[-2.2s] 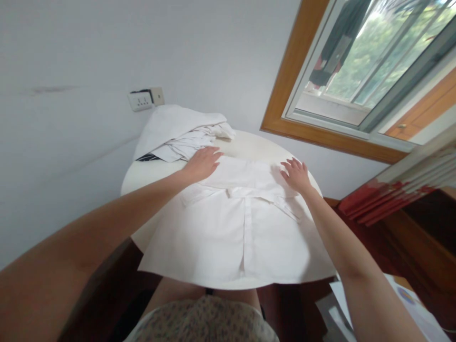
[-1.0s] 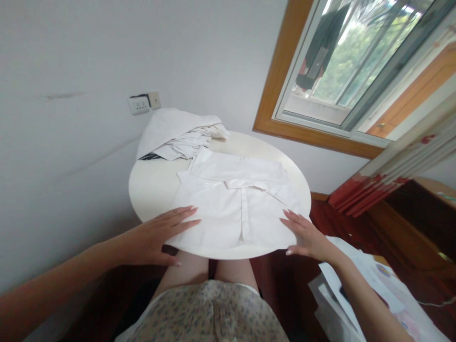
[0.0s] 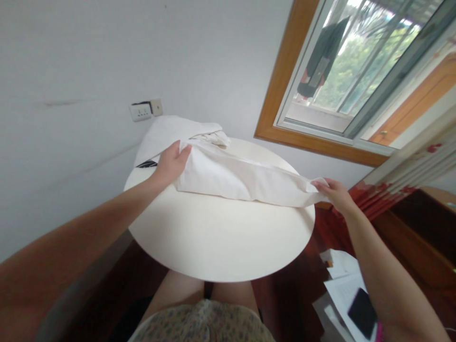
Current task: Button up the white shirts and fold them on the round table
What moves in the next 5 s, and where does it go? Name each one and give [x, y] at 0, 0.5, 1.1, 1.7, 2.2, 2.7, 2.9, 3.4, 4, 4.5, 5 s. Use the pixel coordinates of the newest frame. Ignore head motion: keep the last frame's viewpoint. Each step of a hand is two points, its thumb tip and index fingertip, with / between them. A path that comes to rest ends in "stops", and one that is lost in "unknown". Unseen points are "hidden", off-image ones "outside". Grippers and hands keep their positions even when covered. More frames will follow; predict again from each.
left hand: [190, 146]/[187, 152] [201, 164]/[196, 161] [201, 164]/[196, 161] [199, 162]/[196, 161] [214, 159]/[216, 153] [234, 182]/[233, 175] [230, 181]/[226, 174] [226, 181]/[223, 174] [215, 178]/[206, 170] [236, 184]/[238, 177] [230, 180]/[232, 176]
right hand: [314, 184]/[312, 186] [295, 167]/[289, 178] [286, 183]/[285, 175] [293, 179]/[295, 182] [266, 172]/[266, 169] [240, 180]/[244, 173] [243, 180]/[249, 174] [273, 184]/[275, 179] [278, 184]/[283, 181] [238, 183]/[239, 176] [238, 182]/[242, 176]

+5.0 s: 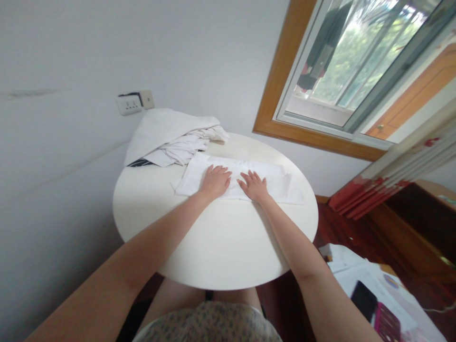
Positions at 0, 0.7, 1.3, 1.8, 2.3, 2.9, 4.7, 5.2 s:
white button-up shirt: [237, 177] [263, 180] [287, 170] [285, 163] [288, 168] stops
white button-up shirt: [165, 128] [165, 128] [165, 128] [165, 128] [165, 128] [162, 126] [234, 24] [289, 117]
left hand: [230, 178]/[233, 174] [216, 174]/[217, 169] [212, 170]/[215, 169] [213, 173]/[217, 171] [211, 170]/[217, 167] [183, 132]/[180, 129] unknown
right hand: [239, 181]/[242, 174] [263, 194]/[264, 181] [273, 172]/[280, 169] [273, 166]/[279, 162] [279, 165]/[277, 164] [253, 181]/[250, 177] [287, 117]/[286, 120] unknown

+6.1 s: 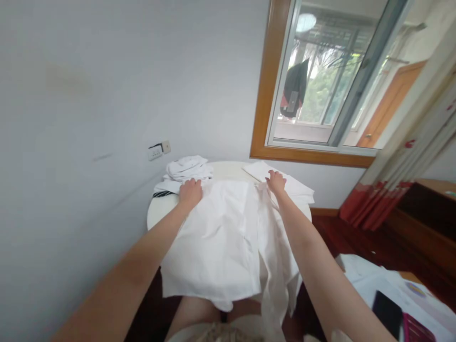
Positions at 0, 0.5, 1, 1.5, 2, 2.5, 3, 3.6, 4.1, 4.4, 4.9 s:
white button-up shirt: [232, 242] [234, 246] [230, 251] stops
left hand: [201, 187]/[201, 182] [237, 196]/[236, 190] [233, 214]/[238, 211] [220, 198]/[225, 195] [206, 197]/[198, 204] [210, 188]/[208, 196] [197, 197]/[192, 193] [191, 185]/[187, 186] [212, 197]/[215, 196] [230, 212]/[231, 203] [241, 233]/[243, 229]
right hand: [270, 177]/[270, 173] [258, 200]/[260, 198] [248, 200]/[248, 194] [247, 203]/[248, 198] [237, 208]/[234, 205] [241, 207]/[237, 206] [241, 206]/[237, 206] [240, 206]/[237, 203] [241, 207]/[236, 202] [243, 207]/[237, 205] [240, 196]/[238, 195]

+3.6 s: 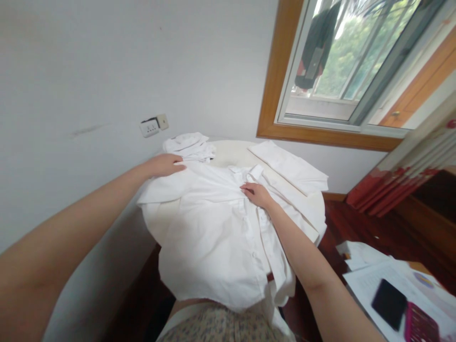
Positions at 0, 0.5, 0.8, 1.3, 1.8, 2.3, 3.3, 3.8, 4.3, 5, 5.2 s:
white button-up shirt: [229, 236] [229, 236] [231, 235] [232, 237] [232, 235] [230, 229] [237, 235] [237, 234] [238, 235] stops
left hand: [187, 167]/[183, 167] [212, 181]/[216, 179] [232, 197]/[234, 187] [244, 222]/[247, 218] [243, 235]/[241, 231] [253, 261]/[253, 259] [251, 176]/[245, 176] [247, 171]/[244, 170] [245, 172]/[244, 171] [264, 209]/[250, 217] [272, 224]/[255, 229]
right hand: [244, 191]/[240, 188] [245, 193]/[239, 186] [247, 192]/[240, 190] [244, 180]/[242, 178] [240, 171]/[240, 172] [239, 170]/[238, 169] [258, 179]/[254, 178] [257, 186]/[252, 184] [257, 195]/[252, 192] [251, 173]/[248, 170] [248, 174]/[246, 172]

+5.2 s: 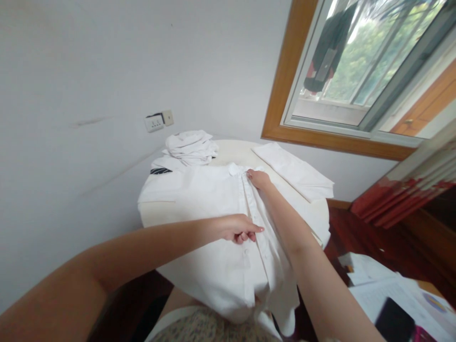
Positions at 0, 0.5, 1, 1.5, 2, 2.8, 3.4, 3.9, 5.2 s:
white button-up shirt: [237, 242] [236, 236] [235, 234] [234, 232] [234, 232] [233, 232] [230, 232] [232, 228] [231, 227]
left hand: [272, 230]/[254, 234] [253, 242]/[237, 255] [239, 246]/[261, 251] [252, 244]/[267, 252] [261, 298]/[278, 299] [234, 176]/[236, 168] [235, 181]/[235, 173] [227, 163]/[223, 165] [229, 162]/[224, 161]
right hand: [250, 176]/[249, 173] [251, 173]/[250, 173] [251, 174]/[251, 174] [250, 174]/[251, 174] [250, 174]/[250, 174] [250, 172]/[250, 173] [249, 171]/[249, 171] [266, 166]/[266, 173] [262, 165]/[265, 165]

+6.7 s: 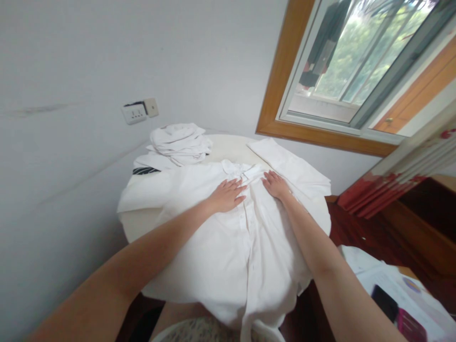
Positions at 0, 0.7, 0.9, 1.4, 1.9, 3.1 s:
left hand: [244, 197]/[246, 187] [242, 199]/[245, 188] [239, 202]/[242, 190] [232, 205]/[236, 197] [246, 183]/[237, 185] [240, 188]/[245, 183]
right hand: [263, 180]/[265, 174] [260, 187]/[265, 179] [269, 189]/[270, 180] [268, 195]/[267, 186] [267, 195]/[267, 185] [286, 187]/[278, 183]

